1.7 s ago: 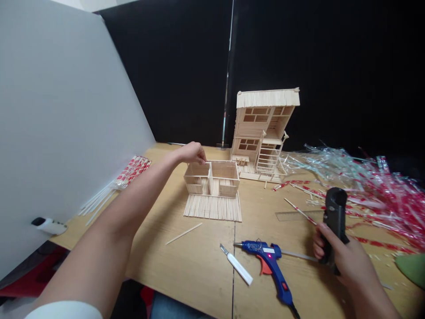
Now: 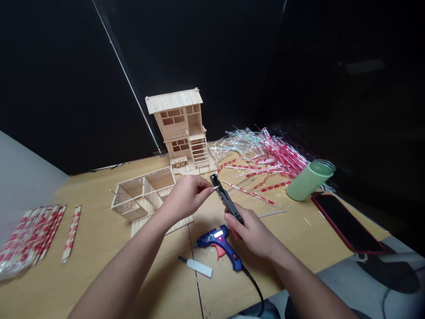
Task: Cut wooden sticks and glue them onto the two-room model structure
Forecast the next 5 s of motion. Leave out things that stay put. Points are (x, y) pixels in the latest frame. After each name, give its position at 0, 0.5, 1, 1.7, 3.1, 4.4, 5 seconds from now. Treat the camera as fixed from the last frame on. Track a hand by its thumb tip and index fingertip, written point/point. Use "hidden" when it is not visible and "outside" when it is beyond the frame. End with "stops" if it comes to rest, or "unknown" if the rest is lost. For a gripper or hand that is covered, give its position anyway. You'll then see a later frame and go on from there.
black cutting pliers: (228, 202) (240, 189) (242, 188) (213, 211) (229, 189) stops
blue hot glue gun: (220, 241) (220, 241) (220, 241) (220, 241) (220, 241) (132, 182) (128, 183)
short cut wooden stick: (215, 188) (212, 186) (193, 208) (198, 201) (104, 251) hidden hidden
left hand: (214, 189)/(215, 195) (212, 188)/(213, 192) (193, 212)/(195, 216) (200, 203)/(200, 208) (104, 253)/(114, 249) (106, 288)/(121, 285) (111, 288)/(124, 284)
right hand: (224, 213)/(227, 222) (236, 198)/(243, 202) (240, 198)/(251, 192) (214, 225)/(213, 223) (228, 229)/(235, 231) (118, 194)/(130, 198) (114, 192)/(129, 202)

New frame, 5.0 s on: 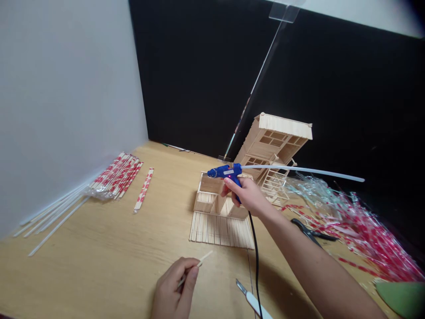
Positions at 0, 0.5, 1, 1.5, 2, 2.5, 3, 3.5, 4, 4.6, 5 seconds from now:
blue hot glue gun: (230, 175) (229, 176) (229, 177) (259, 182) (258, 184) (258, 183) (259, 191) (216, 248) (207, 245) (199, 253) (194, 258)
short cut wooden stick: hidden hidden hidden hidden hidden hidden hidden outside (259, 296) (242, 168) (214, 167)
left hand: (196, 268)/(201, 270) (197, 267)/(201, 271) (195, 269)/(200, 270) (196, 269)/(200, 269) (197, 268)/(200, 267) (197, 268)/(200, 266) (196, 264)/(198, 275) outside (254, 299)/(246, 307) (229, 297)/(231, 303) (225, 299)/(226, 306)
right hand: (223, 178)/(224, 193) (223, 179)/(225, 194) (224, 180)/(225, 194) (252, 184)/(251, 198) (252, 186)/(252, 201) (253, 187)/(253, 202) (259, 195)/(249, 211) (231, 267)/(219, 270) (258, 303)/(255, 304) (241, 177)/(237, 171) (217, 171)/(214, 170)

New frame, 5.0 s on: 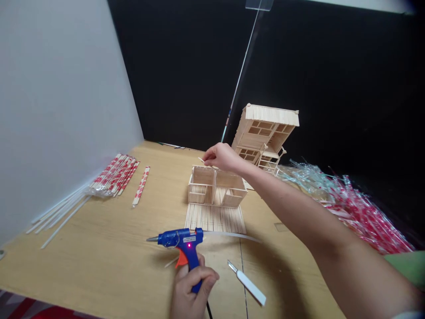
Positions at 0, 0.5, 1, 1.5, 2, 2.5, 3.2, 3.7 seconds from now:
short cut wooden stick: (202, 160) (200, 161) (197, 166) stops
right hand: (205, 164)/(202, 163) (204, 164)/(201, 163) (203, 167)/(200, 167) (203, 169)/(199, 170) stops

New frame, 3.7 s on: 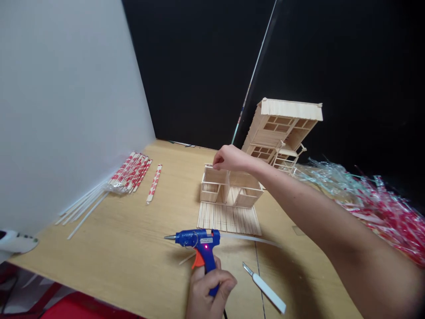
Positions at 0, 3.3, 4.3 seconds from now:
blue hot glue gun: (203, 244) (405, 253) (347, 246)
white craft knife: (266, 290) (266, 290) (249, 266)
left hand: (230, 279)/(233, 285) (247, 258)/(242, 281) (240, 272)/(252, 267)
right hand: (217, 167)/(215, 169) (377, 249)/(362, 255) (340, 250)/(323, 251)

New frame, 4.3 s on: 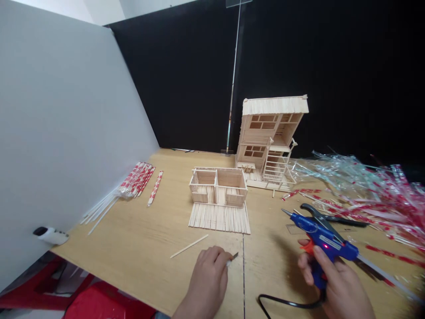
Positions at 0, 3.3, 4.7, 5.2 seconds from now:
blue hot glue gun: (323, 243) (302, 220) (274, 207) (278, 213)
white craft knife: (230, 261) (221, 266) stops
left hand: (222, 267)/(234, 263) outside unknown
right hand: (312, 246)/(303, 249) (300, 217)/(293, 222) (272, 210)/(263, 205) (278, 216)/(269, 211)

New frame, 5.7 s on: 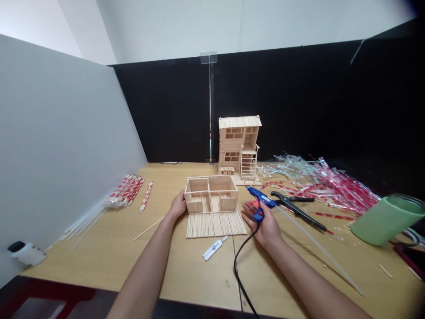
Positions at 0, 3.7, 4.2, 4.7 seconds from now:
blue hot glue gun: (260, 200) (271, 226) stops
small wooden stick piece: hidden hidden (235, 190) (214, 200)
left hand: (190, 199)/(193, 194) (176, 186)/(177, 184) (204, 190)/(206, 190) (217, 201)/(215, 200)
right hand: (258, 203)/(253, 202) (302, 183)/(302, 183) (236, 193)/(239, 196) (215, 202)/(218, 204)

